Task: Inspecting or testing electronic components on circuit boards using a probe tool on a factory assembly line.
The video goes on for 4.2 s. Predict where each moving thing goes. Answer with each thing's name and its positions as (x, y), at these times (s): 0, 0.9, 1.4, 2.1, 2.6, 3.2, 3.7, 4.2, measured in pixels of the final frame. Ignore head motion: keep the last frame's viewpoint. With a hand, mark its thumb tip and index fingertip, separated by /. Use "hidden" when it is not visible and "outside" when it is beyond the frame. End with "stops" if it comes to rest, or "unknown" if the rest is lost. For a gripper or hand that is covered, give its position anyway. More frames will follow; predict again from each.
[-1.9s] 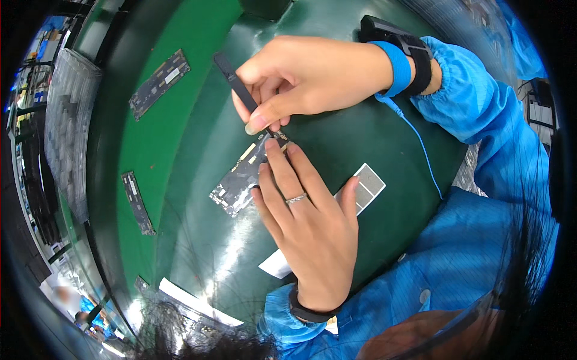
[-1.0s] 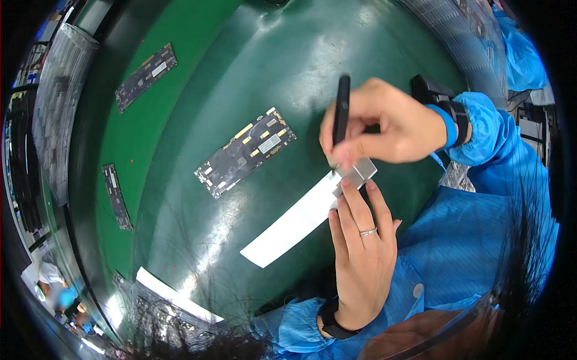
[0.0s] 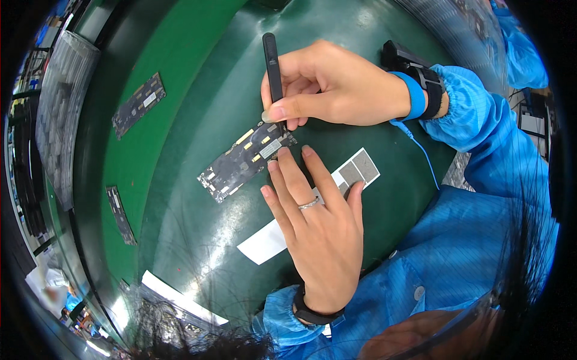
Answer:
black tweezers: (274, 81) (356, 137) (353, 141) (232, 90) (235, 86) (304, 17) (323, 112) (334, 111)
white strip of gray stickers: (308, 209) (308, 210) (304, 213) (276, 197) (287, 187) stops
black circuit board: (247, 159) (247, 159) (247, 159) (250, 166) (249, 166) (102, 72) stops
black circuit board: (138, 105) (138, 105) (138, 105) (138, 105) (138, 105) (108, 160) (243, 99) (257, 138)
left hand: (353, 184)/(306, 152) (395, 234)/(356, 196) (392, 238)/(353, 199) (337, 190)/(291, 161) (351, 182)/(286, 151) (126, 145)/(103, 129) (277, 108)/(257, 78) (356, 206)/(328, 168)
right hand: (273, 119)/(273, 110) (352, 172)/(347, 157) (348, 175)/(341, 163) (232, 134)/(243, 125) (239, 129)/(251, 116) (289, 40)/(278, 40) (327, 151)/(322, 138) (333, 151)/(327, 137)

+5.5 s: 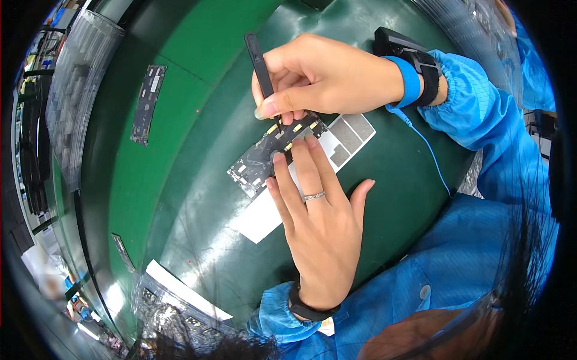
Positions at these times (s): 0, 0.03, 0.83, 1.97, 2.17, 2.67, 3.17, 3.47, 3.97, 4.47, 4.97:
black tweezers: (263, 81) (263, 81) (339, 107) (314, 51) (300, 55) (332, 52) (346, 91) (345, 76) (329, 63) (326, 61) (341, 9)
white strip of gray stickers: (304, 178) (304, 178) (301, 184) (317, 169) (312, 169) (312, 169) (310, 178) (311, 176) (311, 160) (316, 153) (316, 153)
black circuit board: (276, 154) (276, 154) (274, 150) (286, 139) (276, 141) (284, 135) (286, 138) (286, 138) (286, 138) (286, 138) (284, 129)
left hand: (359, 184)/(309, 144) (359, 183)/(309, 144) (390, 212)/(346, 172) (374, 171)/(333, 126) (366, 173)/(320, 129) (381, 170)/(327, 127) (400, 202)/(360, 160) (398, 197)/(359, 156) (382, 179)/(343, 142) (380, 176)/(341, 140) (380, 165)/(331, 125)
right hand: (262, 117)/(275, 111) (262, 117)/(275, 111) (336, 144)/(330, 130) (310, 83)/(314, 84) (294, 88)/(300, 88) (324, 91)/(320, 86) (345, 124)/(339, 117) (339, 113)/(334, 110) (322, 97)/(320, 95) (321, 90)/(317, 89) (319, 45)/(302, 43)

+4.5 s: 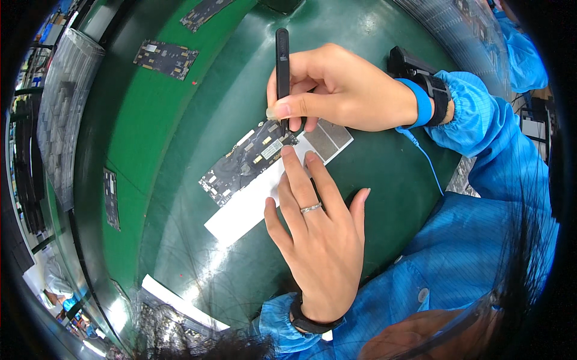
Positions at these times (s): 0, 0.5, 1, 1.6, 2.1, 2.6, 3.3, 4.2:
black tweezers: (283, 77) (287, 18) (276, 23) (264, 29) (317, 106) (316, 96) (246, 60) (258, 35)
black circuit board: (249, 162) (242, 160) (166, 157) (95, 181) stops
black circuit board: (166, 58) (166, 58) (137, 72) (233, 102) (265, 118) (271, 123) (272, 135) (274, 129)
left hand: (355, 194)/(308, 162) (353, 185)/(293, 149) (172, 171)/(155, 168) (232, 146)/(214, 114) (263, 162)/(253, 129) (375, 210)/(339, 169) (355, 183)/(293, 143) (360, 182)/(287, 138)
right hand: (278, 113)/(277, 110) (260, 70)/(248, 66) (161, 73)/(150, 42) (256, 92)/(238, 65) (313, 146)/(303, 136) (317, 136)/(308, 121) (240, 100)/(249, 94) (253, 104)/(251, 93)

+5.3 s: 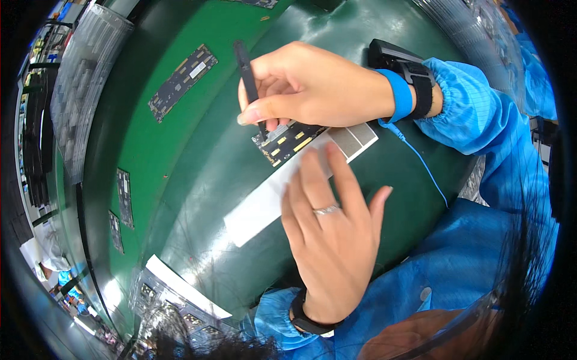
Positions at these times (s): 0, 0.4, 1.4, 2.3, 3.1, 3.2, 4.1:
black tweezers: (250, 87) (248, 86) (326, 86) (269, 93) (275, 94) (279, 94) hidden
white strip of gray stickers: (298, 182) (292, 177) (293, 175) (309, 185) (314, 185) stops
black circuit board: (182, 83) (182, 83) (182, 83) (182, 83) (182, 83) (182, 83) (179, 166)
black circuit board: (255, 3) (255, 3) (255, 3) (255, 3) (255, 3) (255, 3) (178, 59)
left hand: (377, 194)/(329, 156) (368, 183)/(304, 148) (379, 206)/(324, 163) (393, 213)/(356, 174) (377, 187)/(326, 151) (378, 188)/(325, 150) (172, 167)/(160, 158)
right hand: (249, 123)/(255, 116) (246, 124)/(253, 116) (317, 133)/(311, 118) (269, 132)/(278, 127) (274, 135)/(286, 125) (279, 136)/(290, 125) (197, 60)/(189, 26)

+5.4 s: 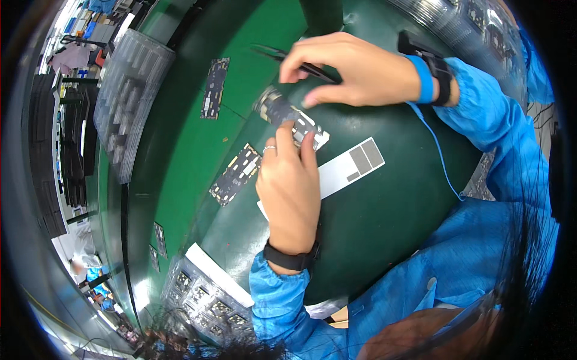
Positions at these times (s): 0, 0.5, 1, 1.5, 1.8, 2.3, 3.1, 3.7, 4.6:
black tweezers: (299, 66) (333, 90) (359, 143) (355, 142) (352, 119) (299, 91) (304, 95) (360, 146) (339, 88)
white strip of gray stickers: (322, 180) (322, 180) (322, 183) (320, 185) (322, 184) (328, 188) (328, 190) (324, 197) (334, 182)
black circuit board: (292, 120) (311, 125) (309, 136) (309, 136) (309, 136) (312, 145) (312, 148) (310, 149) (314, 146)
left hand: (309, 138)/(293, 125) (328, 155)/(319, 125) (393, 222)/(370, 184) (399, 221)/(374, 183) (400, 217)/(374, 181) (379, 174)/(335, 142) (378, 178)/(333, 145) (413, 230)/(383, 190) (391, 177)/(352, 143)
right hand: (310, 104)/(293, 84) (339, 118)/(309, 92) (360, 168)/(357, 156) (353, 170)/(352, 157) (346, 155)/(344, 145) (295, 116)/(304, 113) (304, 123)/(312, 116) (359, 173)/(353, 160) (331, 110)/(334, 108)

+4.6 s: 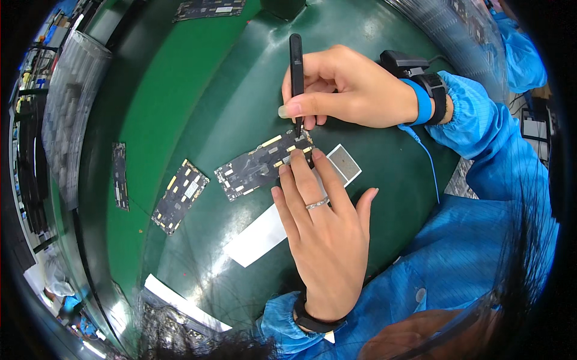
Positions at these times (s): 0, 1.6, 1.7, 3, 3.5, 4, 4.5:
black tweezers: (297, 84) (325, 166) (324, 165) (323, 104) (325, 111) (361, 66) (325, 88)
white strip of gray stickers: (294, 207) (283, 220) (283, 220) (291, 209) stops
black circuit board: (265, 164) (261, 169) (261, 169) (265, 166) (263, 164) (201, 126) hidden
black circuit board: (209, 9) (209, 9) (209, 9) (209, 9) (209, 9) (209, 9) (146, 87)
left hand: (365, 191)/(316, 155) (396, 234)/(366, 196) (396, 233)/(366, 196) (374, 205)/(323, 171) (374, 202)/(323, 166) (202, 155)/(185, 134) (155, 95)/(145, 82)
right hand: (286, 115)/(290, 111) (326, 201)/(323, 184) (326, 200)/(325, 184) (305, 139)/(310, 129) (312, 133)/(315, 122) (331, 95)/(324, 91) (311, 120)/(308, 116)

